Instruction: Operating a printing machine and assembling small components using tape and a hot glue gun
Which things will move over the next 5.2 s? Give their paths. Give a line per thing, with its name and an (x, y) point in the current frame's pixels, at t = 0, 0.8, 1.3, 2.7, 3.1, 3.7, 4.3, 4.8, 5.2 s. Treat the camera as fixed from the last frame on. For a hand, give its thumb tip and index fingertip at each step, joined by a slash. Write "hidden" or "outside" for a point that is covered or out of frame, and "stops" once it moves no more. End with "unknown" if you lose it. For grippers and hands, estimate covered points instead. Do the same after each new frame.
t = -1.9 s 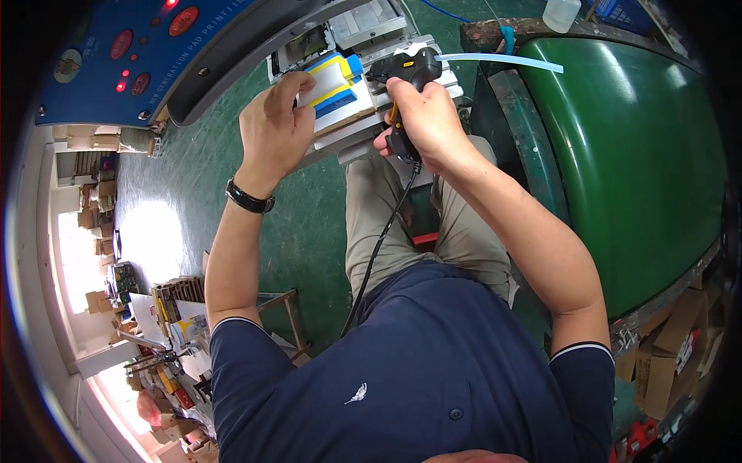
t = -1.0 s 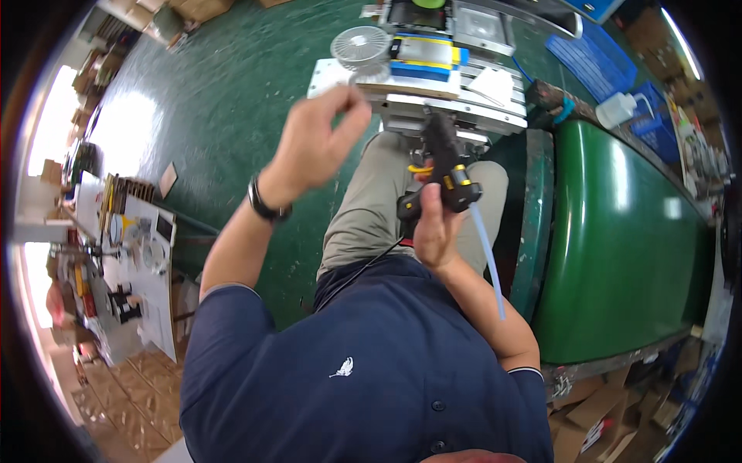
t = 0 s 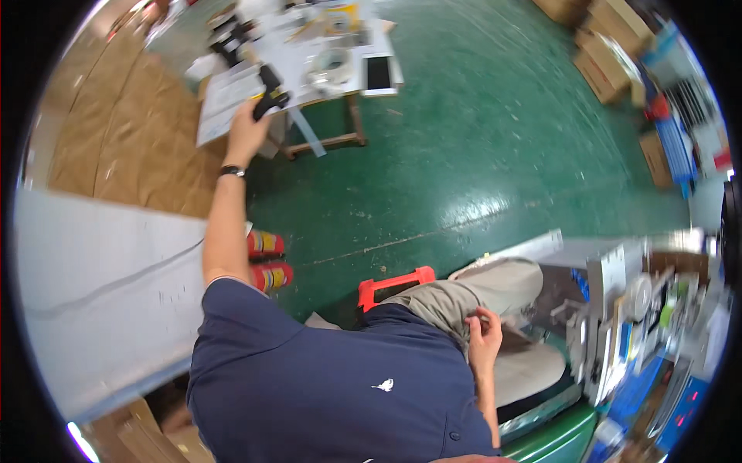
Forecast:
black hot glue gun: (270, 88) (289, 94) stops
white cloth: hidden (619, 364) hidden (651, 338) stops
small metal clamp with bolt: hidden hidden hidden hidden hidden hidden (517, 444) (575, 360) (585, 376)
left hand: (264, 120)/(262, 102) (431, 121)/(443, 110) (539, 306)/(555, 311) (514, 342)/(529, 347) (498, 347)/(506, 356) (492, 365)/(500, 371) (516, 403)/(523, 404) (568, 364)/(575, 358) (568, 371)/(577, 364)
right hand: (471, 319)/(475, 308) (611, 377)/(619, 372) (646, 373)/(648, 371) (591, 399)/(598, 402) (506, 415)/(515, 415) outside (507, 445)/(516, 450) (558, 373)/(573, 365) (576, 388)/(589, 381)

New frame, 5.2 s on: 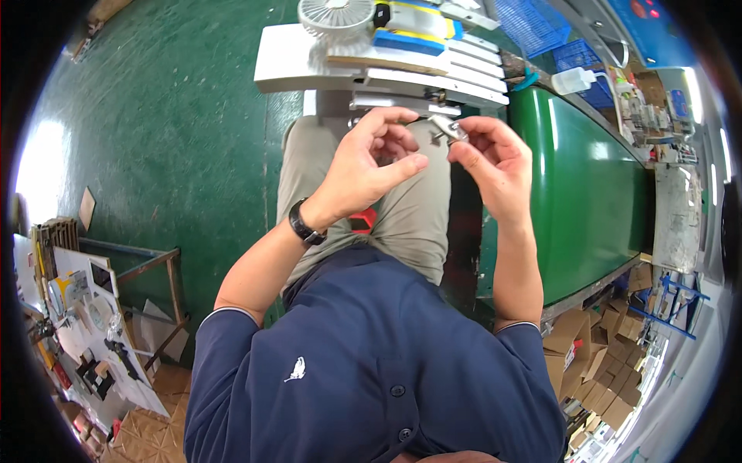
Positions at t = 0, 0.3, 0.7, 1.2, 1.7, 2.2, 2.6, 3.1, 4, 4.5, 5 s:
small metal clamp with bolt: (448, 127) (526, 93) (514, 90) (504, 91) (503, 92) (498, 88) (494, 84) (493, 87) (490, 84) (491, 82) (545, 109)
left hand: (417, 161)/(418, 139) (433, 174)/(436, 155) (416, 182)/(418, 169) (408, 182)/(410, 172) (417, 152)/(423, 140) (504, 89)/(504, 80) (481, 85)/(473, 78) (486, 89)/(478, 82) unknown
right hand: (458, 149)/(461, 124) (530, 106)/(531, 92) (516, 105)/(518, 94) (509, 104)/(512, 94) (509, 103)/(511, 89) (502, 99)/(505, 84) (492, 97)/(494, 81) (493, 96)/(492, 83) (495, 93)/(493, 87) (493, 94)/(491, 82) (550, 114)/(547, 99)

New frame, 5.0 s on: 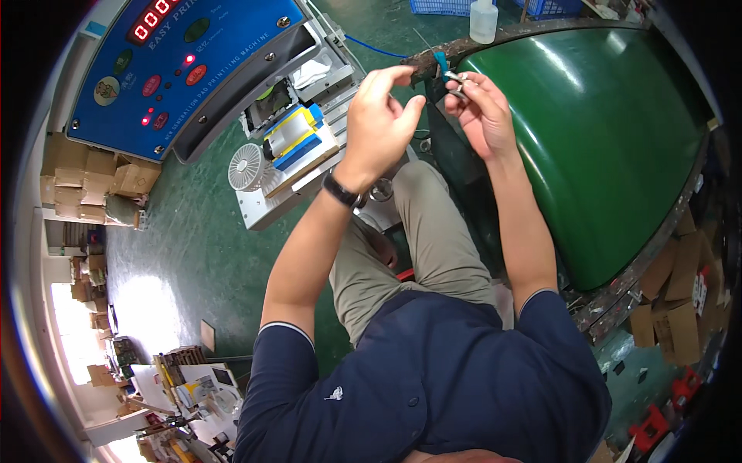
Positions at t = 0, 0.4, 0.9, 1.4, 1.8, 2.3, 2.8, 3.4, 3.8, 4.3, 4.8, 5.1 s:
small metal clamp with bolt: (454, 83) (445, 110) (431, 119) (441, 143) (436, 147) (441, 143) (435, 113) (422, 99) stops
left hand: (423, 106)/(422, 84) (444, 134)/(437, 106) (413, 143)/(414, 123) (425, 158)/(427, 143) (419, 161)/(419, 144) (427, 162)/(421, 146) (413, 153)/(404, 138) (369, 123)/(366, 99) (373, 169)/(372, 147) (383, 183)/(383, 168) (393, 189)/(392, 177) (403, 192)/(400, 182)
right hand: (460, 84)/(450, 73) (458, 104)/(438, 96) (455, 114)/(433, 115) (453, 135)/(427, 143) (443, 150)/(436, 143) (428, 163)/(423, 131) (441, 128)/(435, 114) (425, 111)/(415, 97) (428, 105)/(412, 100) (427, 101)/(409, 99) stops

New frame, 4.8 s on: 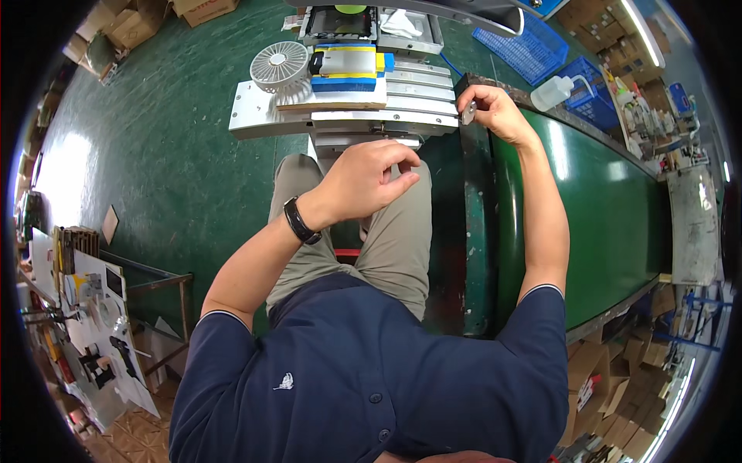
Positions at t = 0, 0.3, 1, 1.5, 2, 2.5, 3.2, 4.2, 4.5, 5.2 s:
small metal clamp with bolt: (468, 112) (468, 113) (464, 114) (462, 114) (430, 109) (418, 107) (414, 110) (411, 107) stops
left hand: (408, 178)/(413, 166) (411, 184)/(413, 174) (450, 159)/(460, 148) (355, 137)/(353, 109) (363, 140)/(366, 108) (366, 135)/(368, 105) (400, 111)/(397, 105) (392, 112)/(398, 102) (393, 114)/(400, 100) unknown
right hand: (472, 117)/(459, 111) (473, 118)/(460, 113) (474, 121)/(463, 113) (462, 127)/(459, 113) (429, 122)/(432, 109) (417, 119)/(422, 106) (420, 122)/(418, 103) (410, 131)/(414, 116) stops

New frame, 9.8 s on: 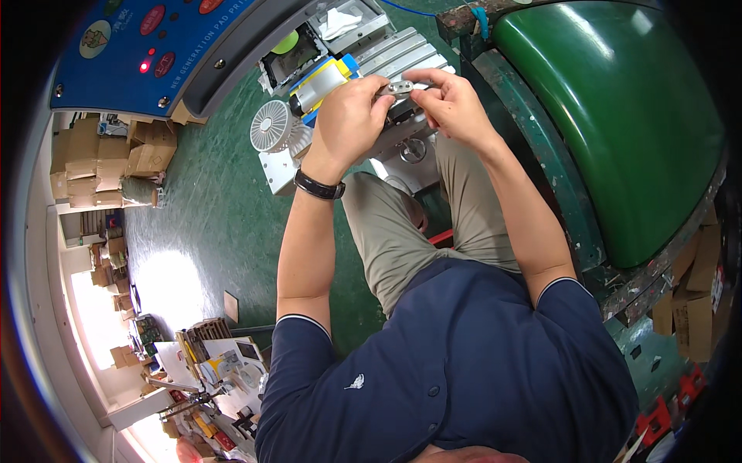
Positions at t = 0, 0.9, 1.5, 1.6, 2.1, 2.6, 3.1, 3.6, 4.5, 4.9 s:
right hand: (410, 104)/(411, 93) (405, 108)/(414, 99) (407, 84)/(419, 81) (407, 84)/(422, 79) (409, 78)/(421, 71) (415, 80)/(422, 69) (414, 78)/(420, 71) (413, 77)/(418, 71) stops

